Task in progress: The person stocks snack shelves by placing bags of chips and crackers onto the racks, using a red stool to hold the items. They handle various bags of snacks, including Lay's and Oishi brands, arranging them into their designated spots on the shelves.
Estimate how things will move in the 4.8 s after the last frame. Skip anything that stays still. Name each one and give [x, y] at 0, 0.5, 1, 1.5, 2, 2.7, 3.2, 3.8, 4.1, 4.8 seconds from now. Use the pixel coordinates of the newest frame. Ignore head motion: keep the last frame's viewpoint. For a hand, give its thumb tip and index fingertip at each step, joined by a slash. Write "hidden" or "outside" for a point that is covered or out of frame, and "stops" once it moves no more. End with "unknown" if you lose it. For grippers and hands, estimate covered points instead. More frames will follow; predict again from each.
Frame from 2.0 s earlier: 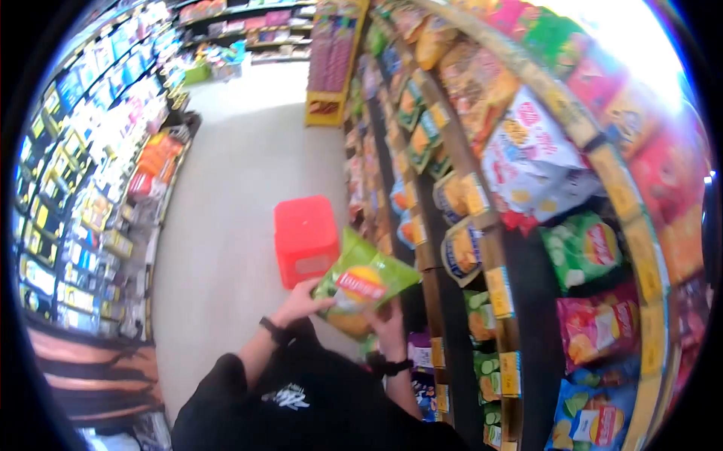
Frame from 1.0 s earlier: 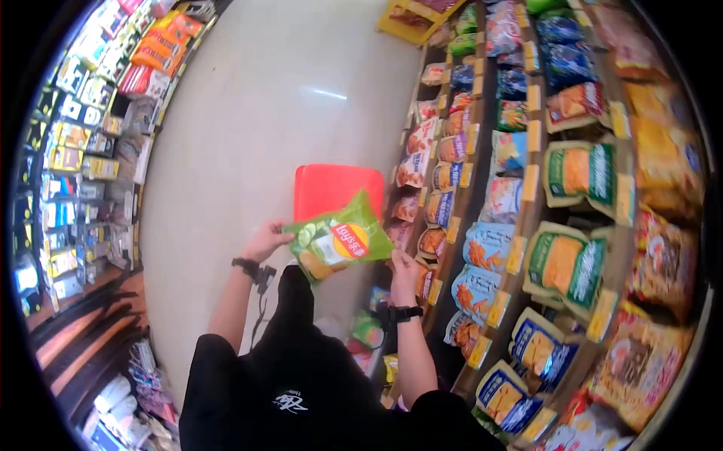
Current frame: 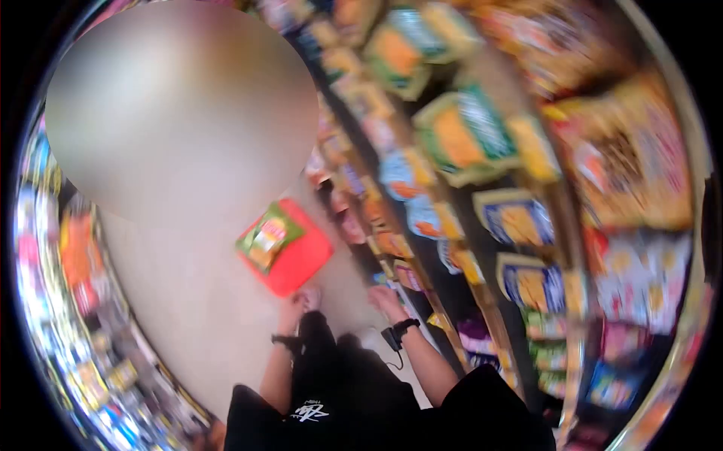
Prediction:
green Lay's cucumber chip bag: [544, 327] [544, 327] [544, 327] [525, 319] [532, 356] [516, 379] [474, 369] [424, 333] [403, 321] [403, 323]
left hand: [302, 295]/[306, 293] [425, 305]/[426, 301] [504, 351]/[510, 341] [518, 309]/[525, 297] [515, 351]/[518, 344] [492, 373]/[499, 367] [431, 356]/[437, 340] [365, 316]/[363, 313] [337, 297]/[336, 294] [339, 303]/[342, 300]
right hand: [372, 287]/[368, 289] [479, 368]/[477, 362] [514, 411]/[514, 406] [521, 409]/[520, 405] [523, 399]/[522, 394] [519, 385]/[512, 374] [496, 366]/[492, 365] [466, 330]/[463, 333] [455, 322]/[452, 323] [449, 320]/[445, 319]

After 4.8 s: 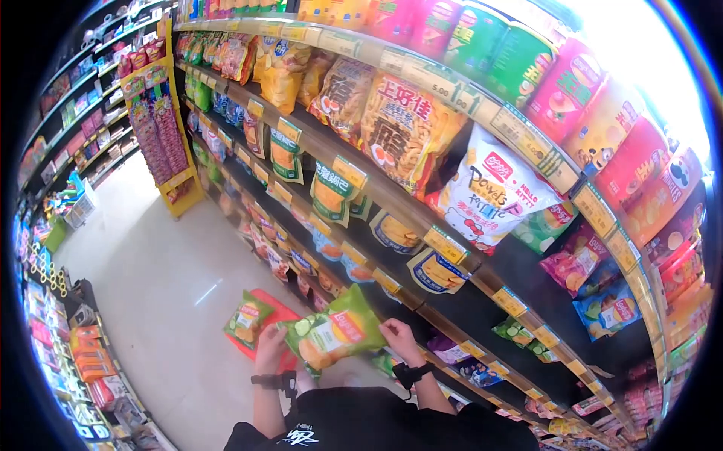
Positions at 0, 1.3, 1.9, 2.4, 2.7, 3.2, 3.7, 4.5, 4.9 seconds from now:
green Lay's cucumber chip bag: [336, 331] [279, 342] [271, 334] stops
green Lay's cucumber chip bag: [514, 331] [514, 331] [514, 331] [514, 331] [514, 331] [514, 331] [514, 336] [513, 345] [459, 394]
left hand: [283, 326]/[286, 325] [252, 358]/[255, 356] [244, 358]/[250, 361] [305, 342]/[307, 343] [383, 388]/[385, 387] [467, 364]/[469, 361] [512, 334]/[511, 320] [503, 345]/[500, 335] [423, 408]/[423, 394]
right hand: [381, 325]/[381, 326] [304, 329]/[307, 331] [325, 348]/[326, 344] [393, 399]/[392, 397] [417, 447]/[414, 445] [455, 448]/[454, 444] [513, 392]/[510, 389] [494, 389]/[490, 387] [491, 403]/[480, 398]

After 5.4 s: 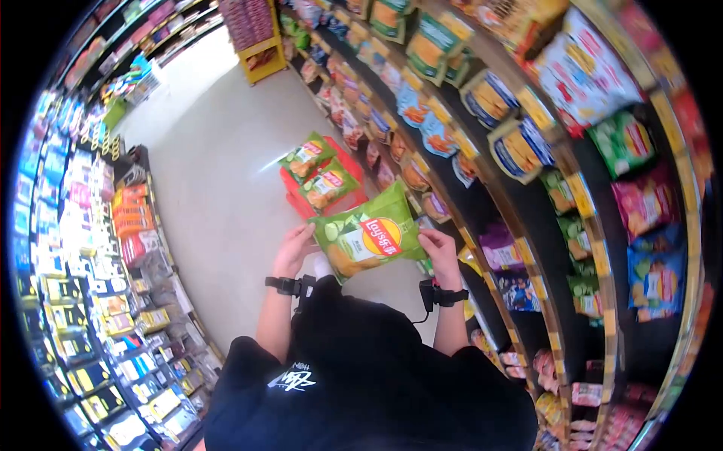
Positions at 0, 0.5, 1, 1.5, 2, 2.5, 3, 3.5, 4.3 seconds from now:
green Lay's cucumber chip bag: [369, 236] [315, 189] [307, 150] stops
left hand: [312, 222]/[320, 222] [262, 188]/[270, 190] [281, 152]/[275, 155] [299, 156]/[283, 156] [300, 159]/[282, 162] [310, 196]/[303, 210] [306, 205]/[309, 211] [290, 220]/[299, 223] [491, 290]/[489, 288]
right hand: [421, 235]/[420, 230] [358, 174]/[360, 176] [337, 135]/[339, 137] [336, 140]/[337, 141] [350, 162]/[352, 162] [353, 177]/[355, 183] [368, 189]/[369, 191] [402, 249]/[400, 251] [492, 380]/[494, 376]

